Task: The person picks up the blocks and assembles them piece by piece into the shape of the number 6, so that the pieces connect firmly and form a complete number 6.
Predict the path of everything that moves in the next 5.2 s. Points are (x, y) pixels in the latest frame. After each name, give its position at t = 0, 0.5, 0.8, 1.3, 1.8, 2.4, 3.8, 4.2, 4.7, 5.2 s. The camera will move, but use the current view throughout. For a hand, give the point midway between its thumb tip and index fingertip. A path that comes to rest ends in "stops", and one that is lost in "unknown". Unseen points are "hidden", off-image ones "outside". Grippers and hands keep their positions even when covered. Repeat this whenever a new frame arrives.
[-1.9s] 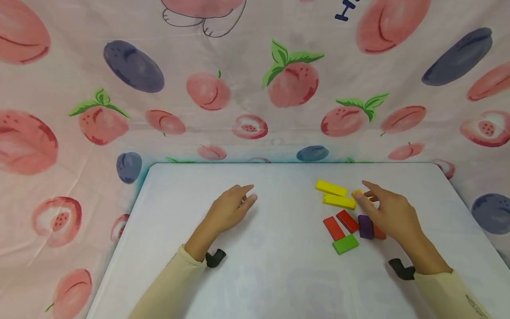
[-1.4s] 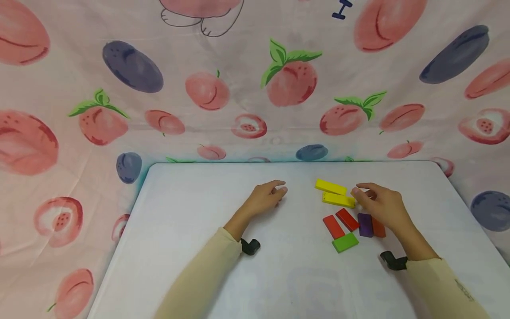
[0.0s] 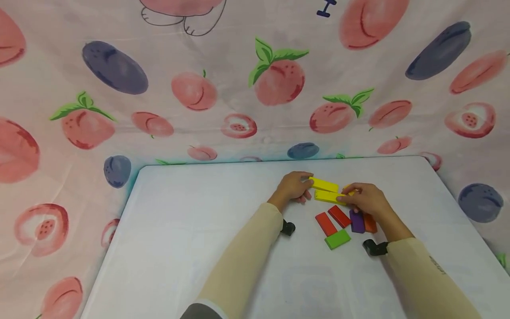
yellow rectangular block: (324, 184) (313, 185) (296, 186) (268, 191) (267, 193) (254, 205) (248, 212) (242, 210) stops
yellow rectangular block: (331, 197) (331, 196) (330, 197) (329, 197) (324, 196) (306, 194) (276, 185) (270, 185) stops
left hand: (314, 180) (304, 184) (288, 187) (262, 198) (265, 194) (256, 200) (251, 206) (245, 205) stops
right hand: (340, 195) (339, 196) (340, 196) (337, 196) (331, 196) (314, 192) (284, 180) (277, 177) stops

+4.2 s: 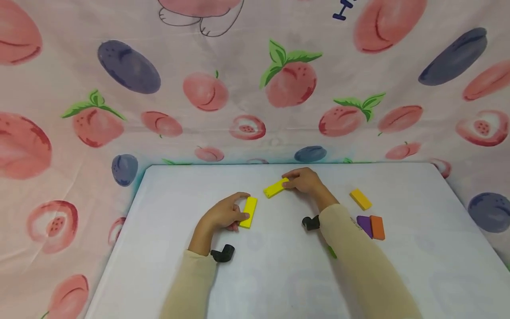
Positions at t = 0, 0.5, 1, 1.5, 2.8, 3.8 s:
yellow rectangular block: (277, 188) (274, 187) (274, 187) (271, 187) (266, 186) (264, 185)
right hand: (284, 180) (282, 180) (283, 181) (282, 181) (278, 180) (272, 179)

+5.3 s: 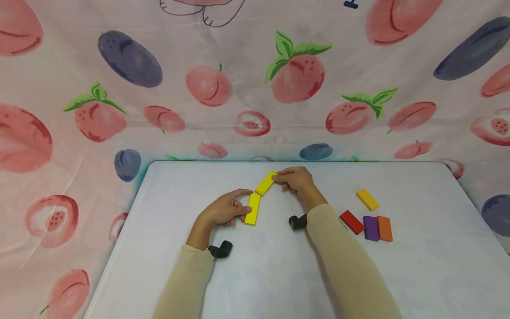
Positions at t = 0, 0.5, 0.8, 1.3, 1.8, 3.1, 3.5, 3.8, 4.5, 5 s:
right hand: (276, 176) (276, 176) (276, 176) (275, 176) (275, 176) (290, 174) (309, 178) (327, 182) (371, 188) (376, 194)

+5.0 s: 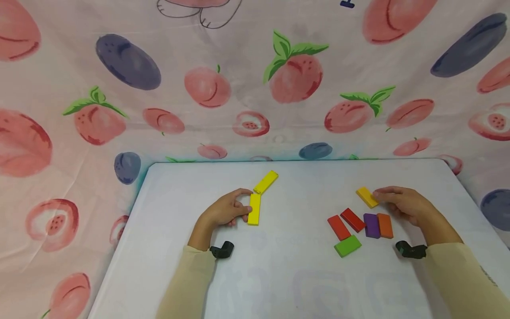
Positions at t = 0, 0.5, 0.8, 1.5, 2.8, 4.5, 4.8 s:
orange-yellow rectangular block: (367, 197) (367, 197) (367, 196) (365, 197) (360, 199) (285, 218) (282, 218)
right hand: (375, 191) (372, 196) (372, 197) (371, 201) (363, 202) (291, 217) (288, 217)

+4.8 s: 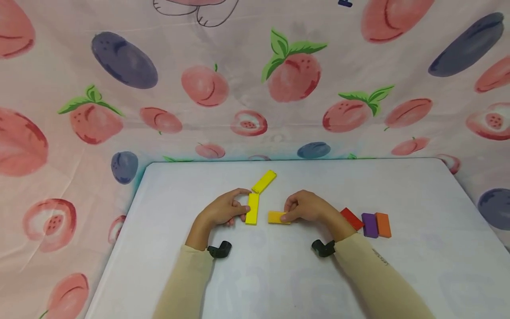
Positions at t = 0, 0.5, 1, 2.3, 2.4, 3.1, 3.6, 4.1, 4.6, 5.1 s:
orange-yellow rectangular block: (280, 218) (274, 219) (274, 220) (272, 219) stops

